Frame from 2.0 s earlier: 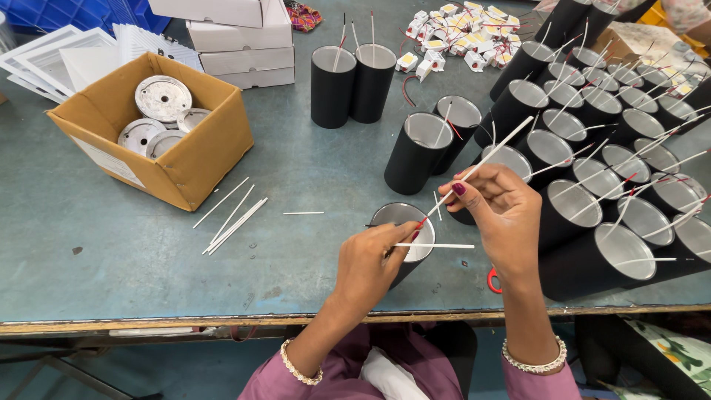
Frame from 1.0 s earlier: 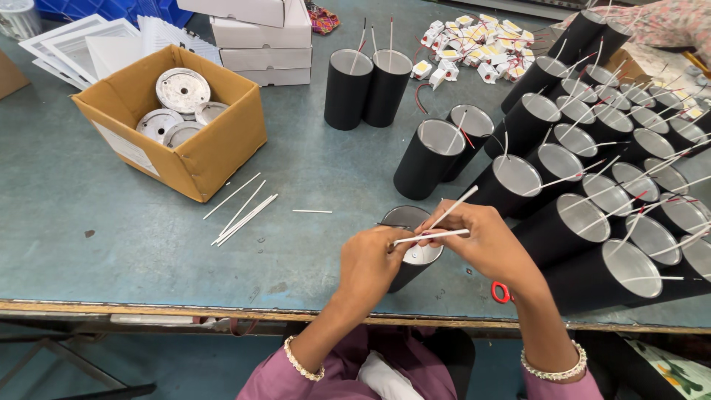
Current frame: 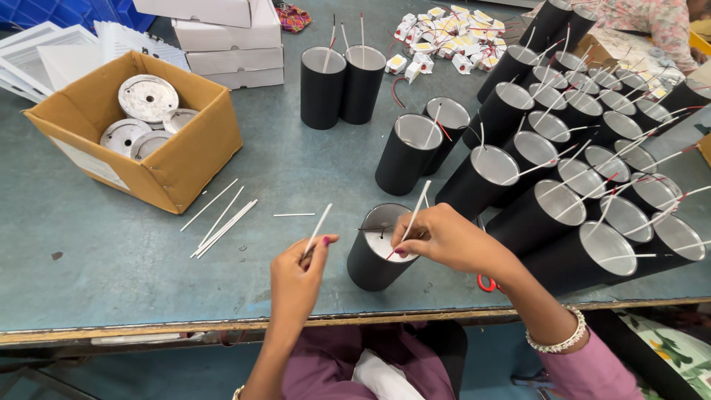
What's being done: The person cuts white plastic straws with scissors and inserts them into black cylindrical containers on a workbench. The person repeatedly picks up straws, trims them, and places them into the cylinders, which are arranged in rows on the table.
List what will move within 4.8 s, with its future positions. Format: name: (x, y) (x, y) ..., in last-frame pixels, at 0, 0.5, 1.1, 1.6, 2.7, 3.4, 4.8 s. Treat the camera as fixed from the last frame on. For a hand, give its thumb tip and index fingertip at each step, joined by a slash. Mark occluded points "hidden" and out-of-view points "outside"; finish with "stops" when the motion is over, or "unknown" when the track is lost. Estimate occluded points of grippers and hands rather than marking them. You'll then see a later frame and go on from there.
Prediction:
thin white straw: (417, 211) (370, 206) (378, 198) (405, 192) (389, 207) (396, 207) (375, 228)
thin white straw: (317, 230) (282, 261) (290, 263) (291, 263) (291, 262) (293, 261) (267, 244)
left hand: (324, 242)/(332, 238) (281, 268)/(284, 259) (285, 270)/(285, 262) (286, 270)/(286, 262) (286, 269)/(286, 261) (288, 267)/(287, 261) (297, 228)/(318, 228)
right hand: (397, 249)/(396, 247) (383, 256)/(381, 250) (388, 241)/(379, 240) (385, 240)/(395, 236) (386, 253)/(385, 251) (393, 249)/(390, 247) (389, 258)/(394, 254)

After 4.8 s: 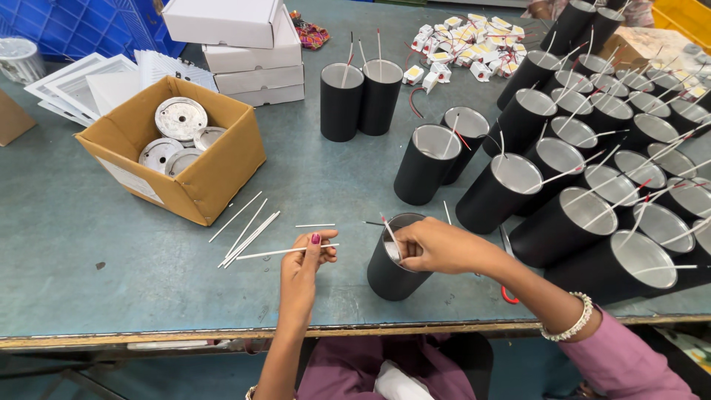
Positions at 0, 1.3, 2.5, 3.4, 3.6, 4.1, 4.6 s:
thin white straw: (392, 237) (404, 251) stops
thin white straw: (288, 251) (322, 228) (376, 184) (454, 195) (453, 198) (411, 212) (408, 225)
left hand: (316, 236)/(336, 236) (353, 223)/(357, 216) (404, 220)/(398, 220) (413, 234)/(414, 221) (408, 237)/(409, 226) (394, 238)/(403, 228) (340, 230)/(333, 213)
right hand: (406, 266)/(411, 262) (404, 242)/(387, 239) (402, 231)/(395, 224) (441, 209)/(437, 202) (438, 216)/(431, 212) (414, 226)/(415, 221) (416, 247)/(415, 230)

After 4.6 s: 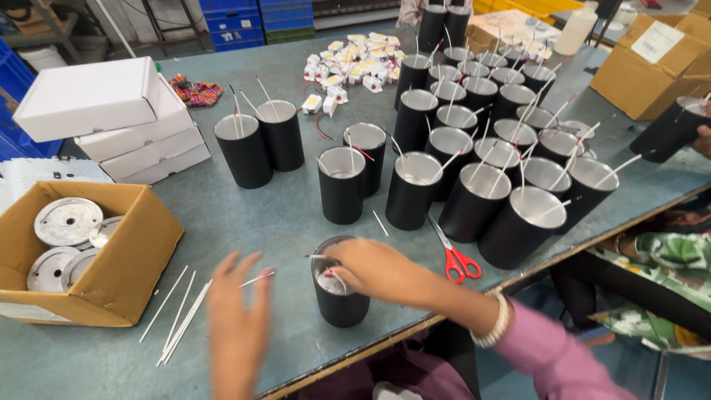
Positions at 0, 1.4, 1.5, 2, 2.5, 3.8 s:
black cylindrical container: (366, 153) (360, 152) (363, 152) (341, 100) (312, 293) (309, 316)
thin white straw: (323, 258) (406, 192) stops
thin white straw: hidden (165, 316) (164, 315) (114, 335) (88, 342) (237, 268)
left hand: (261, 286)/(251, 270) (154, 345)/(148, 342) (152, 346)/(149, 343) (113, 364)/(112, 363) (104, 371)/(103, 367) (252, 267)/(262, 266)
right hand: (337, 276)/(333, 259) (374, 164)/(365, 152) (374, 160)/(369, 153) (355, 128)/(372, 121) (332, 326)/(331, 317) (310, 286)/(319, 292)

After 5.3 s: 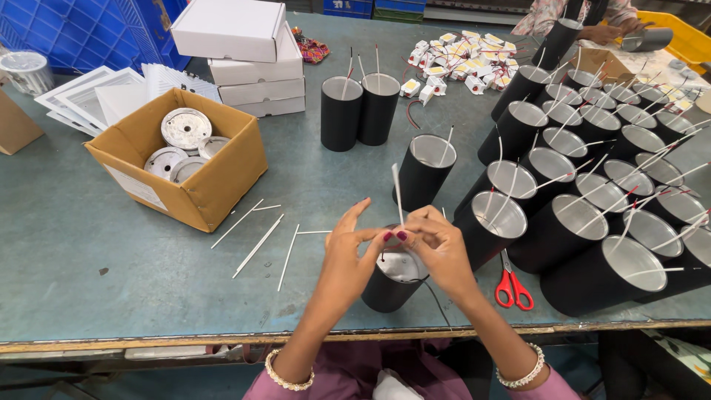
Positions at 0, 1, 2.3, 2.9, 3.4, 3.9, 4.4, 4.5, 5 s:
thin white straw: (398, 196) (404, 231) hidden (381, 235) stops
thin white straw: (258, 246) (258, 246) (258, 246) (258, 246) (266, 234) (254, 216) (348, 229) (353, 231) (358, 232)
left hand: (387, 238)/(392, 229) (387, 256)/(380, 252) (396, 260)/(385, 251) (220, 265)/(215, 260) (254, 259)/(245, 258) (247, 247)/(249, 247) (374, 239)/(374, 235) (379, 240)/(378, 236) (384, 241)/(383, 237)
right hand: (402, 234)/(395, 229) (394, 246)/(388, 243) (399, 241)/(389, 237) (446, 270)/(422, 264) (437, 275)/(426, 267) (413, 273)/(404, 270) (410, 283)/(406, 284) stops

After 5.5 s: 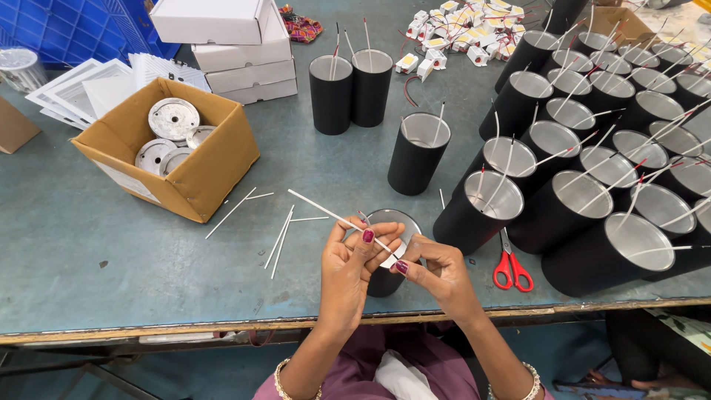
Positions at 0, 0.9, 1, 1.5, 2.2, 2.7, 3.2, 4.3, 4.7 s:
thin white straw: (340, 220) (345, 219) (350, 219) (349, 220) (370, 218) (374, 204) (437, 211) (422, 209) (413, 216)
left hand: (365, 229)/(367, 225) (369, 230)/(370, 226) (370, 231)/(371, 226) (379, 232)/(379, 227) (360, 214)/(358, 211) (370, 231)/(367, 224) (393, 259)/(389, 244) (377, 254)/(383, 241) (379, 254)/(382, 240)
right hand: (404, 269)/(399, 272) (406, 268)/(402, 273) (406, 268)/(402, 273) (409, 265)/(403, 269) (413, 247)/(414, 235) (428, 240)/(424, 230) (450, 237)/(445, 232) (424, 245)/(427, 240) (418, 247)/(418, 246)

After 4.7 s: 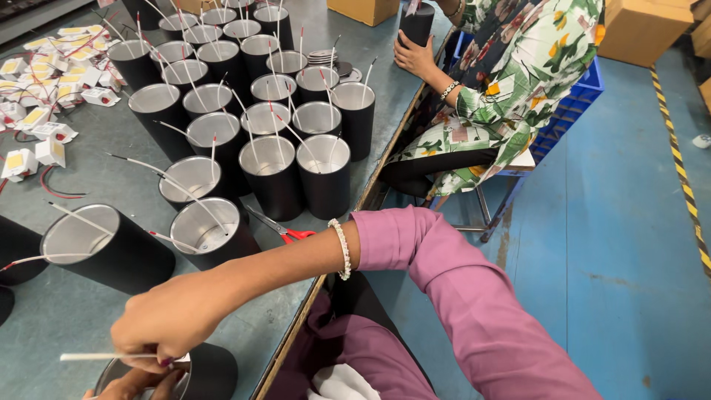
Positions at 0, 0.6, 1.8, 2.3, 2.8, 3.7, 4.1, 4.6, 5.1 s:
thin white straw: (114, 357) (137, 387) (150, 373) (182, 357) (171, 320) (151, 254) stops
left hand: (183, 369)/(171, 356) (160, 373)/(149, 351) unknown
right hand: (167, 360)/(166, 361) (180, 359)/(169, 362) (187, 365)/(182, 364) (212, 340)/(199, 344) outside/(107, 376) outside outside outside outside

